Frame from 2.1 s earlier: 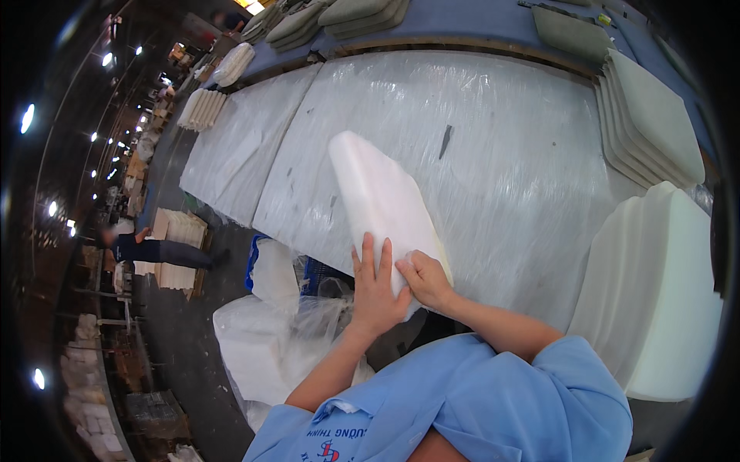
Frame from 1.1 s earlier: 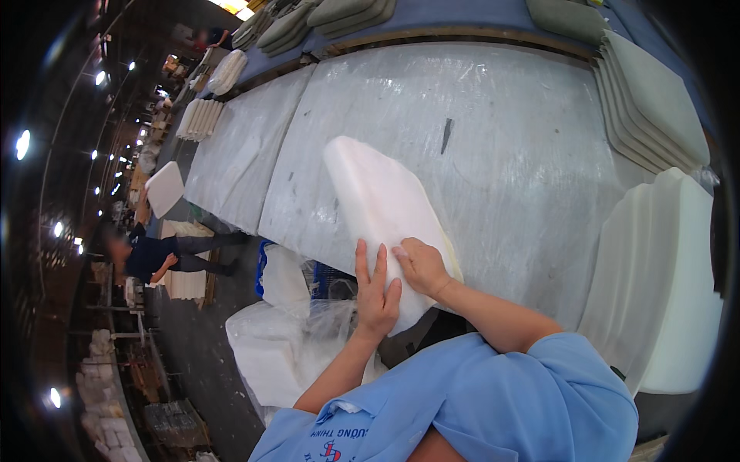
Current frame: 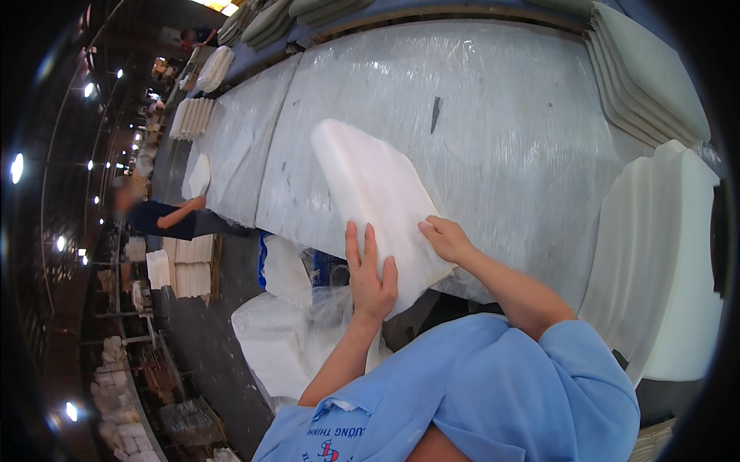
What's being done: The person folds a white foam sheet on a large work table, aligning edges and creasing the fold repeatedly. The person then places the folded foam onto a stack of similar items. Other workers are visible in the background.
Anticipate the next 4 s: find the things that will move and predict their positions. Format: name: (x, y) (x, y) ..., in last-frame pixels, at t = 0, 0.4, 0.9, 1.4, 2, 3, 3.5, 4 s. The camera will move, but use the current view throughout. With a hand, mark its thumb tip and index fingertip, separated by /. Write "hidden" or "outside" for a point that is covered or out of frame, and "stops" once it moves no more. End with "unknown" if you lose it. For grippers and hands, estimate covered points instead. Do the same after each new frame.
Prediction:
white foam cushion wrapped in batting: (382, 208) (383, 209) (377, 207) (380, 209) (346, 203) (364, 197) (366, 211) (364, 211)
small wad of white batting: (406, 245) (414, 270) (407, 265) (456, 275) (419, 190) (449, 135) (389, 163) (346, 186)
left hand: (389, 260)/(369, 227) (393, 258)/(371, 225) (386, 260)/(363, 229) (360, 232)/(341, 200) (290, 207)/(296, 198) (320, 228)/(320, 212) (325, 213)/(323, 207) (321, 200)/(326, 201)
right hand: (419, 228)/(422, 229) (410, 264)/(418, 263) (417, 262)/(404, 250) (455, 280)/(453, 250) (427, 193)/(415, 178) (462, 149)/(437, 129) (348, 219)/(346, 198) (339, 200)/(351, 189)

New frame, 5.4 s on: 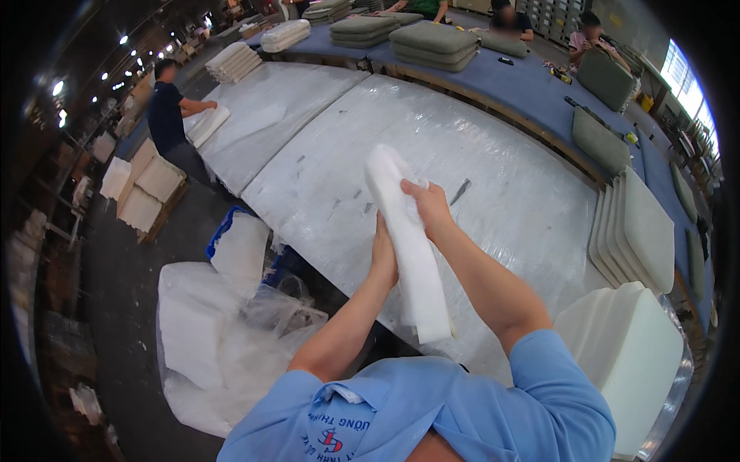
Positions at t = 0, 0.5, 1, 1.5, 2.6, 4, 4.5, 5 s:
small wad of white batting: (422, 185) (431, 227) (425, 217) (474, 268) (470, 278) (459, 304) (459, 294) (461, 274)
left hand: (380, 213)/(389, 207) (382, 216)/(417, 203) (381, 217)/(415, 174) (391, 233)/(413, 224) (422, 283)/(447, 255) (415, 252)/(431, 241) (433, 305)/(426, 259) (436, 309)/(429, 255)
right hand: (396, 178)/(395, 183) (429, 211)/(427, 201) (417, 209)/(415, 202) (447, 258)/(454, 261) (458, 267)/(461, 270) (444, 288)/(450, 304) (445, 279)/(433, 296) (446, 266)/(439, 274)

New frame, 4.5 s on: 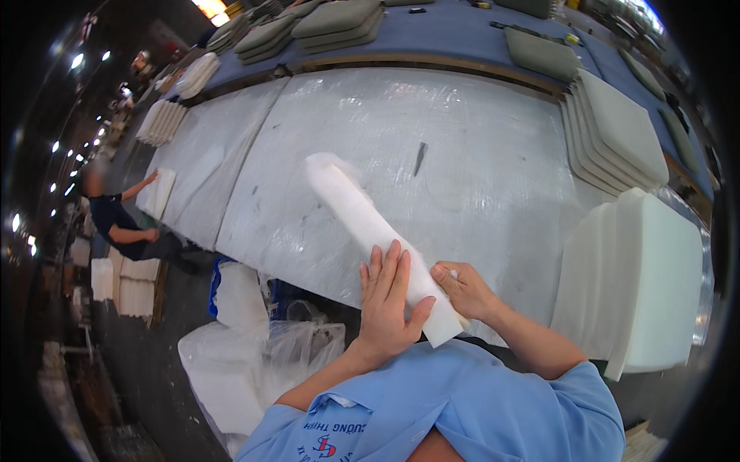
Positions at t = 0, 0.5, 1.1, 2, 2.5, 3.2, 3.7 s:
small wad of white batting: (453, 275) (449, 250) (431, 237) (398, 212) (404, 208) (362, 191) hidden
left hand: (429, 300)/(403, 256) (434, 302)/(405, 251) (440, 293)/(409, 241) (351, 189)/(355, 173) (359, 185)/(361, 183) (314, 187)/(305, 166) (329, 179)/(329, 156)
right hand: (432, 268)/(427, 286) (430, 250)/(427, 259) (418, 224)/(415, 234) (379, 217)/(391, 210) (379, 207)/(390, 215) (348, 189)/(361, 192) (351, 162)/(367, 166)

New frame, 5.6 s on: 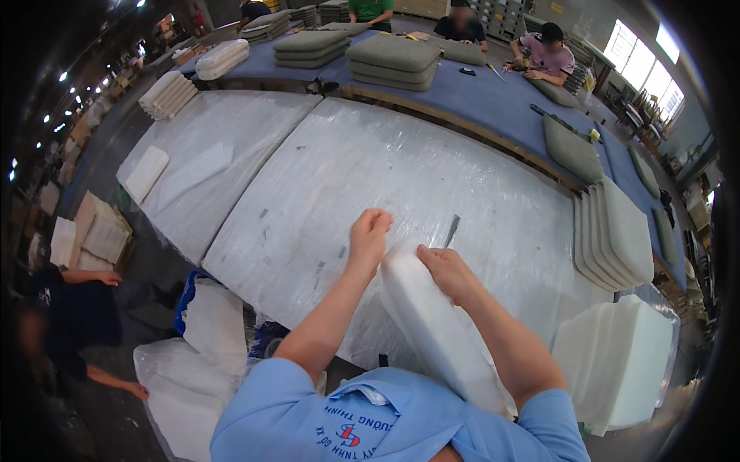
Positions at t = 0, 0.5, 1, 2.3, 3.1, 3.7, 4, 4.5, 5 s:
white foam cushion wrapped in batting: (439, 329) (447, 336) (442, 352) (433, 352) (457, 344) (475, 359) (459, 368) (463, 351) (455, 338)
small wad of white batting: hidden hidden hidden (423, 292) (518, 369) (543, 438) (582, 434) hidden hidden
left hand: (399, 222)/(402, 225) (423, 273)/(415, 246) (413, 286)/(408, 254) (398, 285)/(394, 252) (427, 270)/(453, 252) (496, 286)/(487, 271) (486, 272)/(471, 251) (477, 311)/(453, 286) (465, 313)/(419, 290)
right hand: (420, 247)/(412, 267) (425, 233)/(411, 254) (422, 279)/(416, 291) (425, 304)/(418, 294) (514, 371)/(516, 360) (544, 440)/(545, 441) (582, 436)/(584, 439) (597, 418)/(593, 419) (596, 418)/(592, 420)

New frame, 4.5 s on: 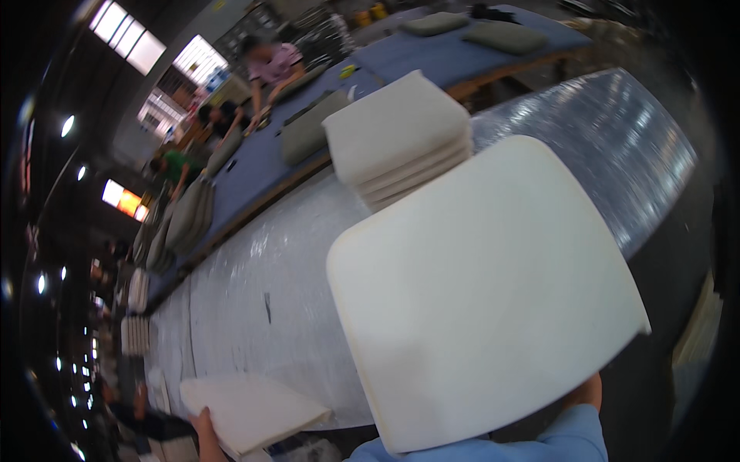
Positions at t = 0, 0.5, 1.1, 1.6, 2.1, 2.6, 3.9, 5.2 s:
white foam cushion wrapped in batting: (252, 410) (251, 403) (238, 426) (222, 434) (221, 427) (218, 421) (224, 416) (234, 409)
left hand: (198, 395)/(186, 390) (206, 396)/(187, 397) (213, 410)/(220, 405) (229, 439)/(226, 425) (226, 426)/(218, 410) (205, 408)/(192, 391) (194, 395)/(201, 381) (241, 410)/(240, 402)
right hand: (604, 306)/(604, 308) (602, 307)/(602, 310) (497, 408)/(500, 408) (249, 455)/(246, 436) (231, 437)/(233, 412) (226, 424)/(233, 405) (201, 407)/(210, 380) (288, 425)/(279, 396)

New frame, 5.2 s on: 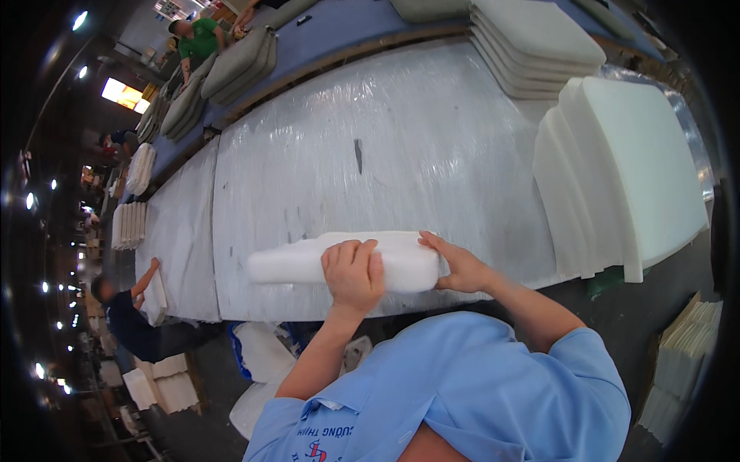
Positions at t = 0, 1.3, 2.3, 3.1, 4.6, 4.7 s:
white foam cushion wrapped in batting: (347, 261) (347, 250) (354, 234) (362, 239) (326, 260) (329, 257)
left hand: (377, 257)/(374, 245) (401, 251)/(389, 222) (416, 246)/(396, 214) (415, 243)/(405, 239) (419, 244)/(403, 207) (414, 233)/(399, 196)
right hand: (431, 283)/(422, 239) (392, 234)/(397, 237) (402, 238)/(412, 240) (449, 206)/(446, 210) (439, 242)/(432, 235) (435, 258)/(429, 239)

